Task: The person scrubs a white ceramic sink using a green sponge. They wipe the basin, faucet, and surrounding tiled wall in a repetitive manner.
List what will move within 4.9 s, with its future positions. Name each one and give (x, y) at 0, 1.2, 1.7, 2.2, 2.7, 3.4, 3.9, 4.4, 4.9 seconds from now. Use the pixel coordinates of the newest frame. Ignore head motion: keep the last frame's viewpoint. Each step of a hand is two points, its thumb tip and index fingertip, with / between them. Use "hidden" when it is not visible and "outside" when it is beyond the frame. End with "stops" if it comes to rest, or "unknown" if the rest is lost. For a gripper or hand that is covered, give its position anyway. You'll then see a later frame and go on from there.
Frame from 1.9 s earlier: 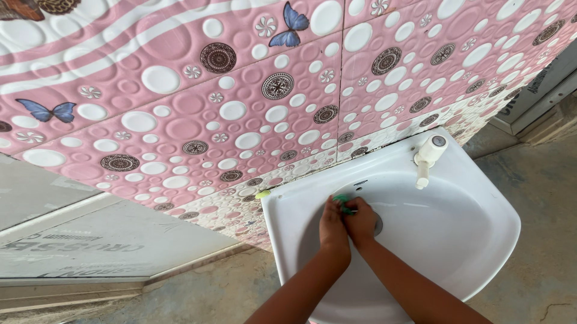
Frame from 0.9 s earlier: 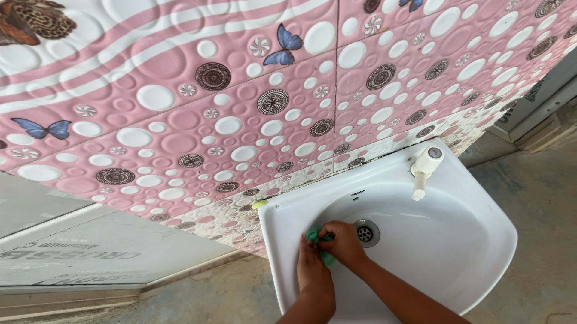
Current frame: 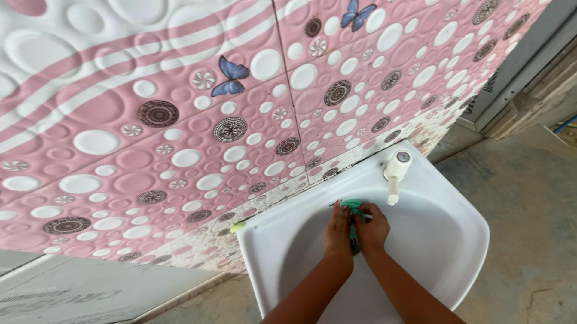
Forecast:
green sponge: (353, 211) (316, 246) (342, 224) (367, 252) (326, 261) (324, 246) (360, 276) (360, 224) (360, 220)
left hand: (338, 252)/(351, 218) (327, 278)/(326, 273) (345, 250)/(352, 237) (362, 274)/(368, 262) (329, 293)/(330, 284) (327, 280)/(329, 274) (355, 306)/(366, 290) (373, 262)/(380, 250) (366, 255)/(373, 244)
right hand: (357, 216)/(360, 210) (330, 255)/(319, 251) (360, 229)/(356, 229) (377, 256)/(377, 255) (334, 265)/(332, 266) (337, 251)/(331, 251) (371, 275)/(366, 274) (374, 224)/(372, 224) (377, 224)/(372, 223)

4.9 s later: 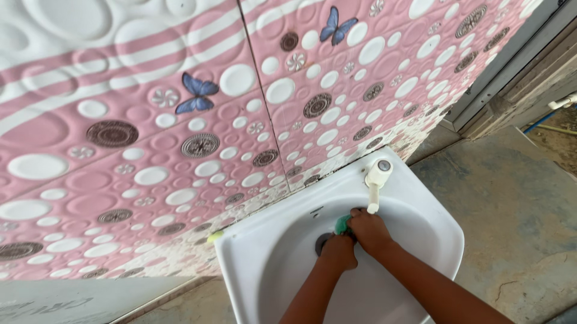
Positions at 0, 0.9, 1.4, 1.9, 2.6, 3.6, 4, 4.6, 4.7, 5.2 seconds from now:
green sponge: (343, 226) (309, 267) (314, 269) (353, 271) (336, 300) (338, 306) (365, 260) (312, 308) (312, 308) (361, 261)
left hand: (348, 261)/(356, 250) (313, 297)/(315, 289) (315, 302)/(321, 290) (348, 299)/(354, 290) (314, 322)/(333, 312) (320, 318)/(320, 310) (362, 289)/(372, 274) outside/(301, 319) outside/(298, 318) (351, 294)/(361, 280)
right hand: (360, 230)/(355, 229) (320, 266)/(318, 265) (329, 274)/(327, 274) (361, 269)/(359, 267) (343, 293)/(331, 294) (336, 290)/(336, 290) (377, 265)/(378, 258) (320, 301)/(310, 299) (318, 302)/(308, 299) (371, 257)/(371, 256)

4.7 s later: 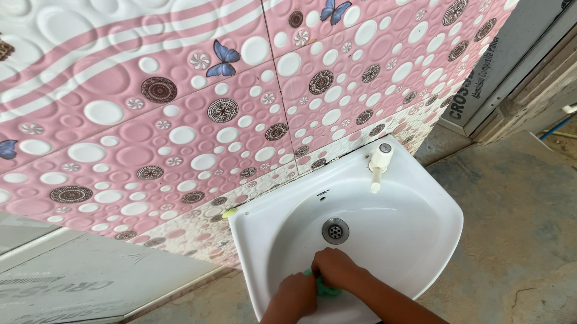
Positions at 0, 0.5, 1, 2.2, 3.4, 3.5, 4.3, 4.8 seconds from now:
green sponge: (322, 285) (369, 244) (328, 278) (310, 233) (309, 228) (319, 221) (290, 266) (319, 210)
left hand: (307, 300)/(308, 295) (359, 273)/(369, 262) (317, 296)/(317, 296) (316, 269)/(313, 258) (295, 221)/(311, 219) (305, 214)/(320, 212) (299, 292)/(293, 278) (315, 245)/(316, 219)
right hand: (327, 279)/(318, 277) (378, 240)/(379, 240) (335, 272)/(326, 270) (324, 235)/(321, 237) (309, 236)/(311, 233) (316, 227)/(320, 223) (287, 272)/(292, 264) (321, 216)/(325, 211)

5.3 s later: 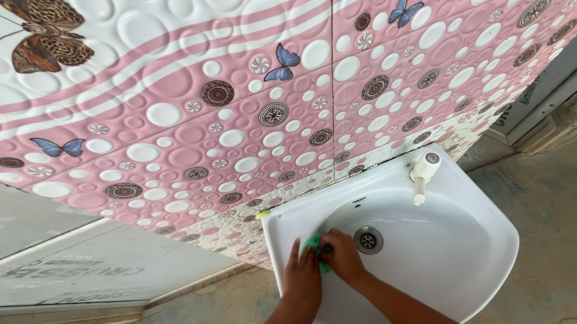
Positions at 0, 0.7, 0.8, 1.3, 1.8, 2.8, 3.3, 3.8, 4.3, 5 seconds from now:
green sponge: (316, 248) (343, 218) (357, 211) (383, 203) (344, 199) (359, 193) (388, 184) (391, 191) (392, 190) (390, 199)
left hand: (318, 275)/(314, 252) (340, 244)/(340, 220) (353, 236)/(354, 211) (367, 227)/(378, 201) (335, 239)/(342, 210) (352, 227)/(358, 198) (374, 217)/(388, 188) (376, 219)/(391, 192) (386, 208)/(391, 190) (387, 218)/(392, 193)
right hand: (320, 255)/(323, 248) (346, 223)/(350, 217) (360, 215)/(365, 211) (387, 210)/(393, 205) (353, 214)/(349, 193) (365, 214)/(366, 186) (383, 208)/(403, 181) (395, 213)/(403, 185) (389, 221)/(395, 204) (399, 222)/(400, 212)

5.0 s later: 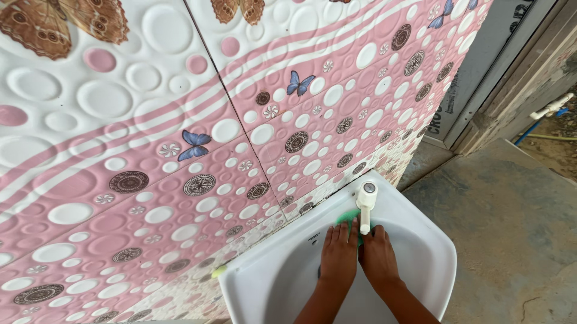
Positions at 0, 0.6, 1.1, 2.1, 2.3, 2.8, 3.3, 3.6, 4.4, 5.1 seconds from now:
green sponge: (352, 223) (356, 222) (376, 222) (384, 204) (381, 192) (375, 194) (380, 191) (389, 201) (381, 188) (429, 239)
left hand: (353, 243)/(352, 218) (347, 234)/(350, 206) (370, 271)/(368, 235) (393, 250)/(388, 218) (402, 242)/(391, 206) (400, 238)/(395, 205) (396, 235)/(386, 201) (399, 247)/(394, 212) (392, 224)/(377, 194) (425, 275)/(422, 246)
right hand: (365, 244)/(365, 234) (362, 239)/(361, 225) (383, 238)/(376, 213) (393, 217)/(386, 202) (387, 202)/(381, 191) (384, 203)/(379, 191) (385, 202)/(376, 190) (400, 213)/(391, 199) (387, 192)/(375, 187) (445, 250)/(423, 235)

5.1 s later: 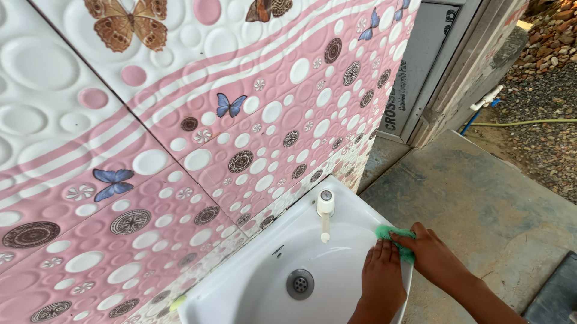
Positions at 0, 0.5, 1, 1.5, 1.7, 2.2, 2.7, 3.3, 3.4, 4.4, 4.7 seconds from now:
green sponge: (397, 239) (353, 208) (344, 189) (359, 208) (352, 199) (354, 186) (364, 202) (354, 183) (354, 185) (374, 303) outside
left hand: (396, 276)/(392, 246) (369, 250)/(355, 212) (365, 234)/(349, 198) (381, 259)/(360, 214) (376, 245)/(355, 204) (375, 238)/(352, 198) (386, 250)/(368, 210) (371, 232)/(351, 194) (373, 234)/(353, 195) outside/(378, 312) outside
right hand: (412, 249)/(391, 236) (362, 215)/(357, 206) (350, 200)/(344, 191) (369, 217)/(359, 204) (364, 207)/(352, 195) (358, 201)/(352, 192) (379, 210)/(361, 199) (358, 200)/(352, 189) (362, 201)/(352, 188) (389, 311)/(385, 304) outside

